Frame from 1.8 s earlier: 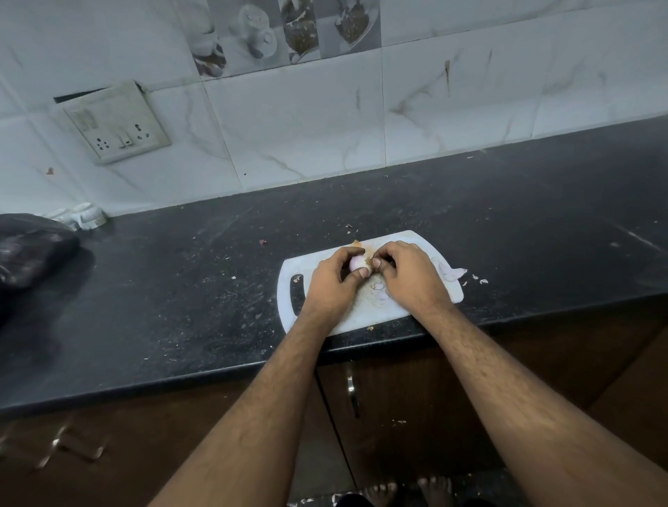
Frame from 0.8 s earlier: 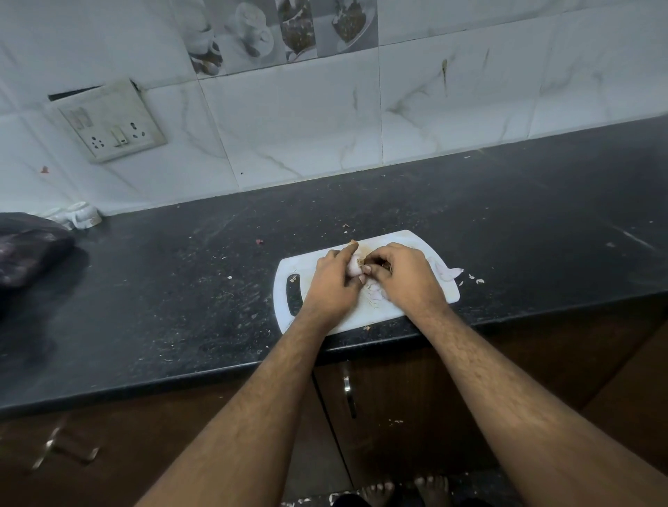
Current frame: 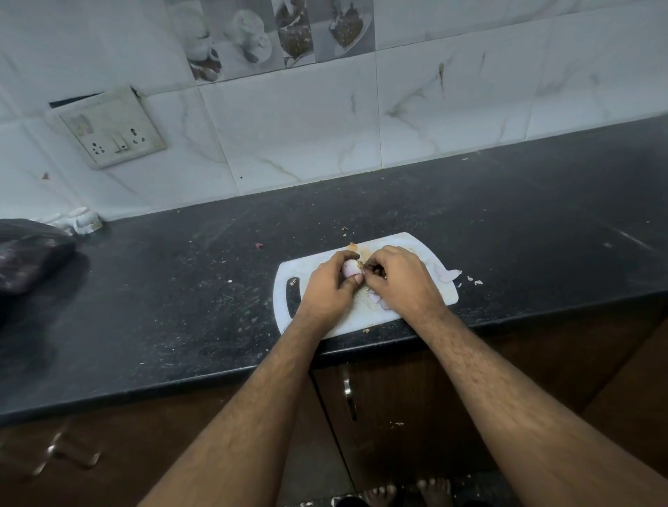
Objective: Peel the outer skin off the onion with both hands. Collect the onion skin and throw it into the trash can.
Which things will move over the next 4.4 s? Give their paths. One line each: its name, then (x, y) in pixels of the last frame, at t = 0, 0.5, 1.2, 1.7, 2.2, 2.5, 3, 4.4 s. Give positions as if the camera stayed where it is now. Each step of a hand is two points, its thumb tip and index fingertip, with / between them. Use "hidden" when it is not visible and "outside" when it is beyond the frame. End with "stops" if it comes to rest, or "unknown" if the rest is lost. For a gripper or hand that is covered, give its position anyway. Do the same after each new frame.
small red onion: (352, 270) (353, 269) (353, 270) (359, 272) (361, 274) (359, 268) (344, 261) (323, 257)
bunch of onion skins: (376, 297) (376, 297) (376, 297) (376, 297) (376, 297) (376, 297) (376, 297) (364, 275)
left hand: (360, 276)/(359, 259) (360, 279)/(356, 257) (368, 277)/(343, 252) (370, 286)/(352, 258) (366, 281)/(368, 252) (365, 272)/(360, 250) (353, 261)/(346, 252) (318, 255)/(327, 243)
right hand: (367, 268)/(368, 270) (374, 260)/(377, 271) (370, 260)/(366, 273) (362, 262)/(369, 267) (365, 259)/(369, 272) (372, 255)/(369, 266) (394, 252)/(382, 243) (354, 237)/(341, 264)

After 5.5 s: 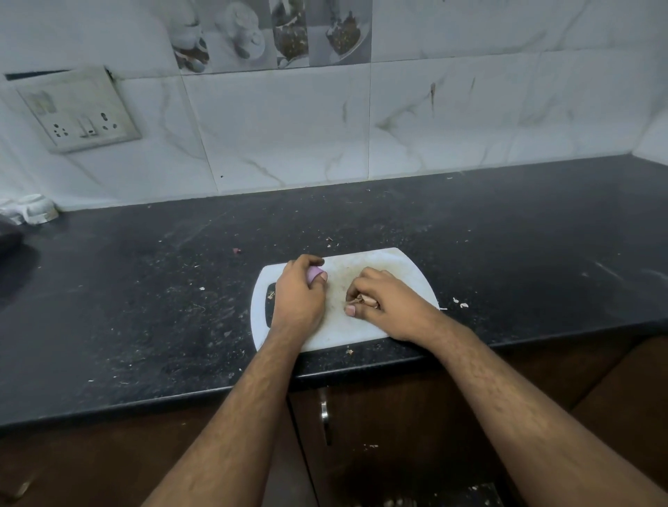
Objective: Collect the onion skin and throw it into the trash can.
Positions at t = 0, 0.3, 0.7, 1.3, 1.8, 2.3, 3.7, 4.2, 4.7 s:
bunch of onion skins: (366, 300) (380, 279) hidden hidden hidden outside outside hidden hidden
left hand: (318, 272)/(320, 260) (327, 278)/(320, 254) (334, 271)/(319, 256) (387, 294)/(383, 262) (380, 340)/(395, 345) (239, 419)/(305, 386) outside outside outside
right hand: (345, 308)/(349, 305) (372, 274)/(371, 275) (408, 250)/(395, 265) (428, 244)/(412, 261) (419, 245)/(404, 262) (321, 395)/(305, 383) outside outside outside

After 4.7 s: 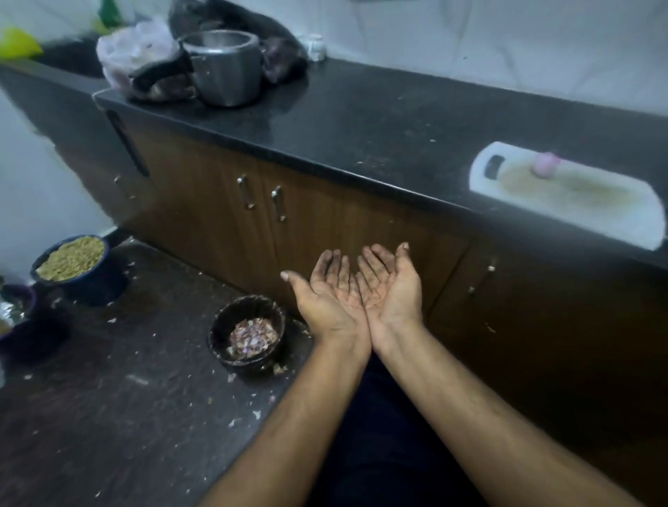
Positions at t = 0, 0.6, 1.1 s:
left hand: (284, 265)/(333, 247) (434, 203)/(471, 205) (538, 99)/(553, 115)
right hand: (401, 243)/(368, 244) (543, 224)/(512, 212) (635, 143)/(610, 142)

